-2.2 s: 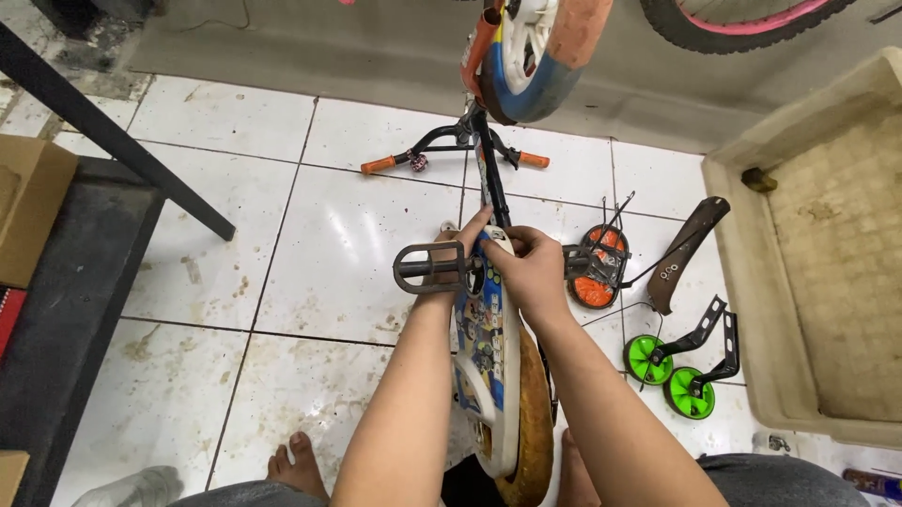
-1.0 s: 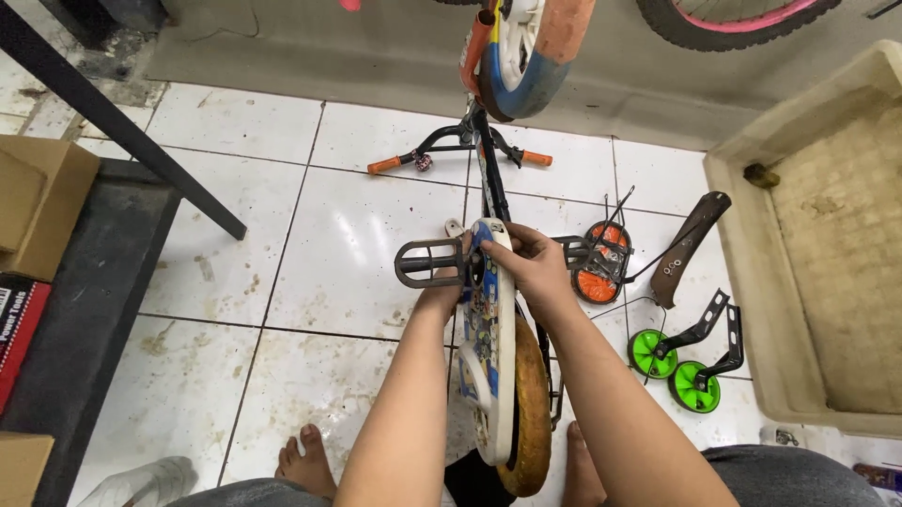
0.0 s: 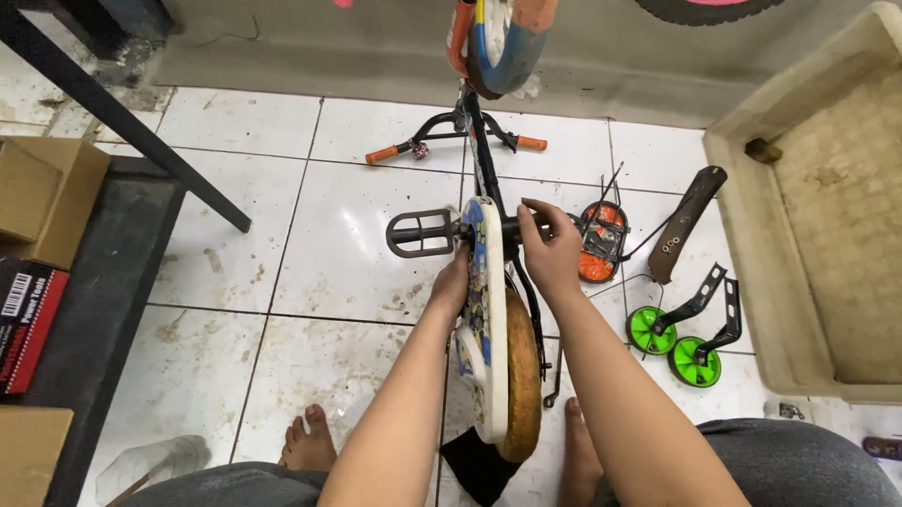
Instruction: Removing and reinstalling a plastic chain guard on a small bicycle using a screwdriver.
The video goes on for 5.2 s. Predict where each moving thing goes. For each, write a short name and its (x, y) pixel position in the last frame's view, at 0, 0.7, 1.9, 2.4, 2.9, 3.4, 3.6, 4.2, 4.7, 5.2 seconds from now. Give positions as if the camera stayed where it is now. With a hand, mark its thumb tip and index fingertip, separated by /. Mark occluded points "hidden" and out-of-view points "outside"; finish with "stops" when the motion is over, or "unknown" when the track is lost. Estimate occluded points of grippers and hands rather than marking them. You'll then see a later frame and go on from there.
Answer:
white plastic chain guard with blue cartoon print: (483, 317) (466, 315) (452, 322) (449, 329) (452, 328) (442, 311) (443, 311) (444, 317) (443, 324) (444, 325)
small black and orange bicycle: (505, 223) (498, 233) (490, 234) stops
left hand: (476, 236)/(473, 260) (471, 238)/(464, 261) (471, 261)/(439, 263) (499, 298)/(439, 269) (500, 290)/(438, 268) (421, 295)/(415, 308) (415, 309)/(413, 320) (496, 298)/(449, 260) (456, 287)/(444, 248) (464, 264)/(454, 227)
right hand: (522, 208)/(525, 202) (500, 285)/(501, 288) (482, 263)/(478, 214) (484, 262)/(477, 210) (484, 264)/(477, 210) (488, 267)/(485, 215) (490, 265)/(486, 216) (485, 271)/(481, 216) (480, 261)/(476, 211) (480, 257)/(474, 212)

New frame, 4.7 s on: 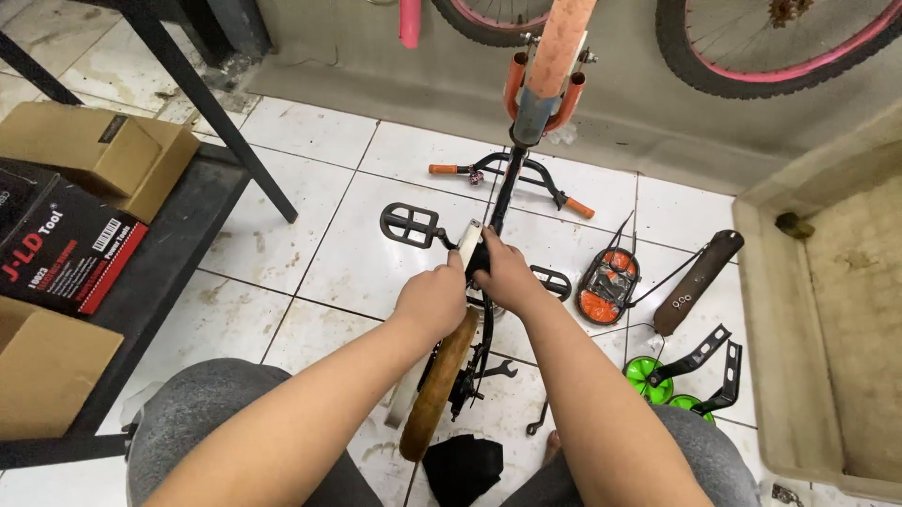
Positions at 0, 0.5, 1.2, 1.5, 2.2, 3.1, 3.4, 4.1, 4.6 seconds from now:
white plastic chain guard with blue cartoon print: (437, 324) (439, 327) (436, 313) (431, 313) (438, 309) (429, 298) (425, 284) (413, 286) (419, 303)
left hand: (451, 291)/(448, 256) (464, 273)/(461, 240) (462, 302)/(428, 279) (473, 295)/(437, 276) (476, 304)/(442, 269) (472, 294)/(447, 265) (458, 287)/(424, 246) (465, 283)/(406, 240) (469, 281)/(412, 253)
right hand: (480, 275)/(486, 231) (483, 272)/(485, 232) (481, 275)/(486, 231) (483, 280)/(485, 228) (488, 220)/(479, 225) (476, 210)/(490, 220) stops

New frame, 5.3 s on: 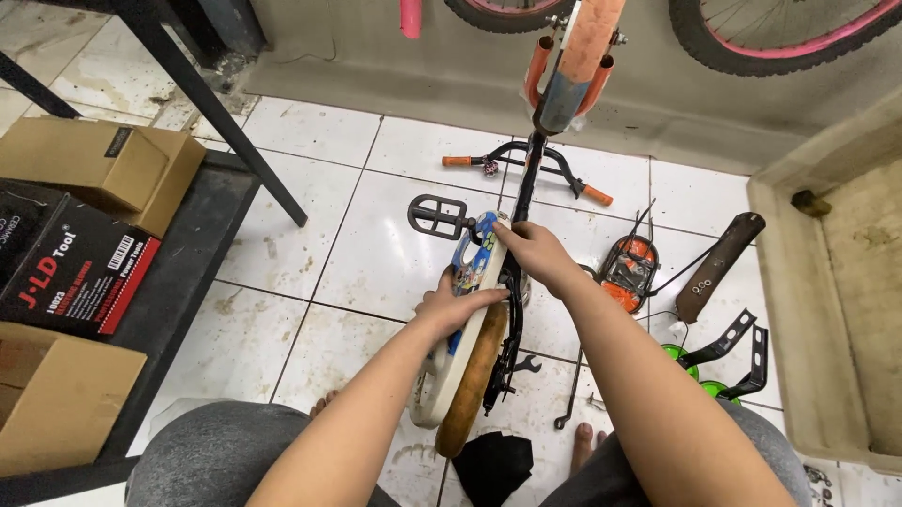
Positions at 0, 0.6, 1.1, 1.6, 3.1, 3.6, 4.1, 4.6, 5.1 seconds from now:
white plastic chain guard with blue cartoon print: (459, 318) (437, 303) (431, 298) (425, 278) (410, 268) (400, 249) (467, 284) stops
black bicycle pedal with crank: (437, 215) (437, 215) (438, 217) (440, 216) (442, 199) (446, 195) (452, 186) (453, 192) (444, 245)
left hand: (511, 291)/(447, 268) (489, 265)/(405, 243) (436, 203)/(425, 236) (433, 202)/(413, 235) (457, 214)/(417, 194) (462, 190)/(420, 187) (464, 186)/(424, 184) (463, 191)/(428, 189) (455, 241)/(423, 247)

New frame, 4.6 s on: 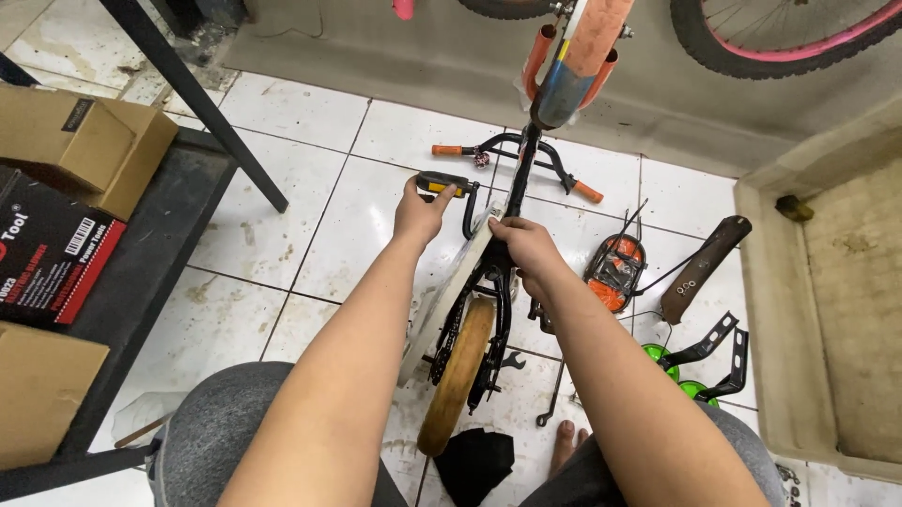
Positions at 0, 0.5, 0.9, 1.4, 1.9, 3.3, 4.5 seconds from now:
black bicycle pedal with crank: (443, 184) (431, 240) (422, 237) stops
left hand: (453, 184)/(416, 180) (443, 235)/(409, 240) (474, 215)/(465, 216) (489, 258)/(486, 223) (492, 259)/(486, 224) (487, 256)/(484, 202) (485, 249)/(489, 210)
right hand: (480, 214)/(490, 222) (481, 217)/(493, 225) (483, 221)/(494, 225) (490, 217)/(497, 222) (495, 207)/(501, 209) stops

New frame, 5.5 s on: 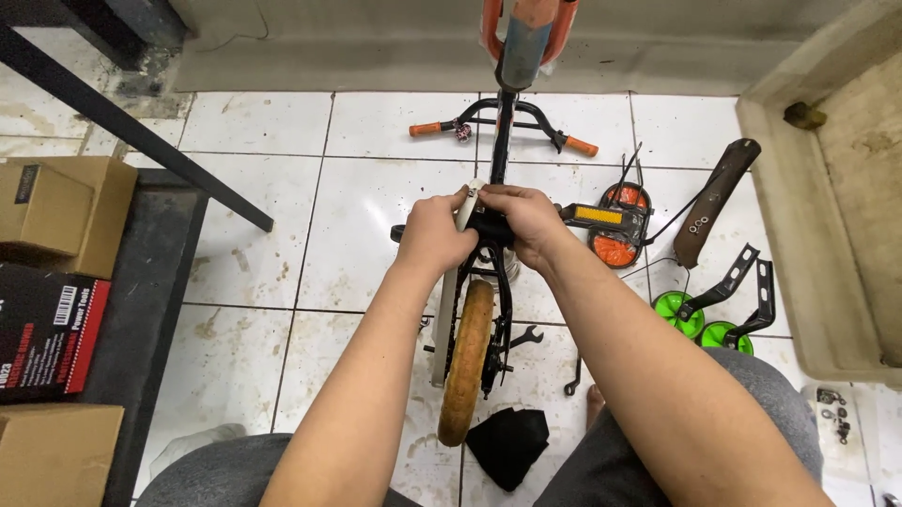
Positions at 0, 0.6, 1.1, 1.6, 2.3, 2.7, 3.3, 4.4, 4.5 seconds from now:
left hand: (464, 233)/(465, 191) (464, 230)/(467, 190) (471, 208)/(461, 191) (466, 207)/(461, 191) (462, 212)/(458, 189) (463, 214)/(456, 190) (462, 216)/(454, 192) (456, 210)/(452, 216) (454, 206)/(453, 212)
right hand: (478, 191)/(482, 187) (474, 208)/(480, 189) (471, 206)/(473, 189) (469, 205)/(472, 190) (467, 220)/(473, 190) (466, 228)/(469, 194) (462, 238)/(468, 207) (457, 249)/(468, 212) (461, 246)/(466, 203)

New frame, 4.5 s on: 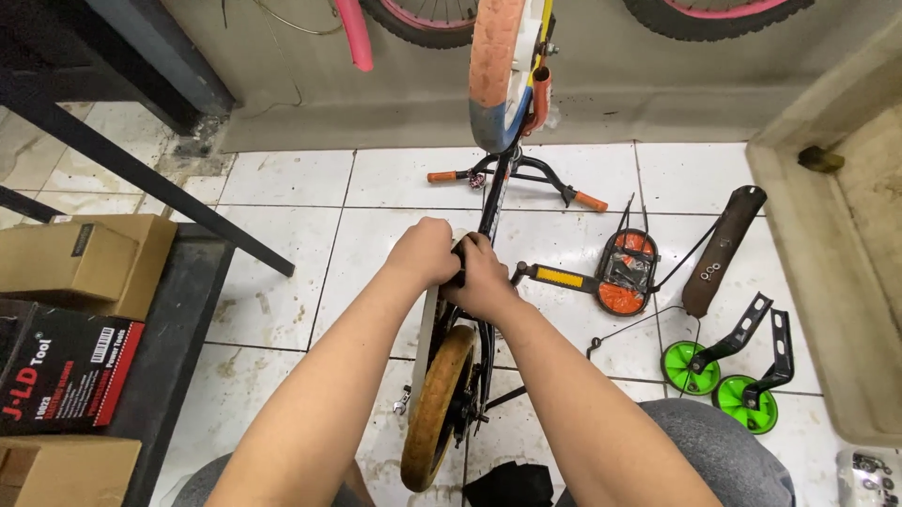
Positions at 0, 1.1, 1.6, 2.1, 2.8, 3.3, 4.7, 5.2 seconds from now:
white plastic chain guard with blue cartoon print: (428, 318) (420, 321) (422, 320) (413, 329) (415, 326) (423, 335) stops
left hand: (442, 255)/(442, 260) (414, 270)/(423, 242) (401, 269)/(408, 243) (405, 276)/(402, 262) (411, 279)/(415, 254) (422, 283)/(423, 271) (427, 294)/(413, 281) (413, 288)/(413, 272)
right hand: (449, 293)/(456, 252) (453, 290)/(446, 233) (455, 292)/(450, 235) stops

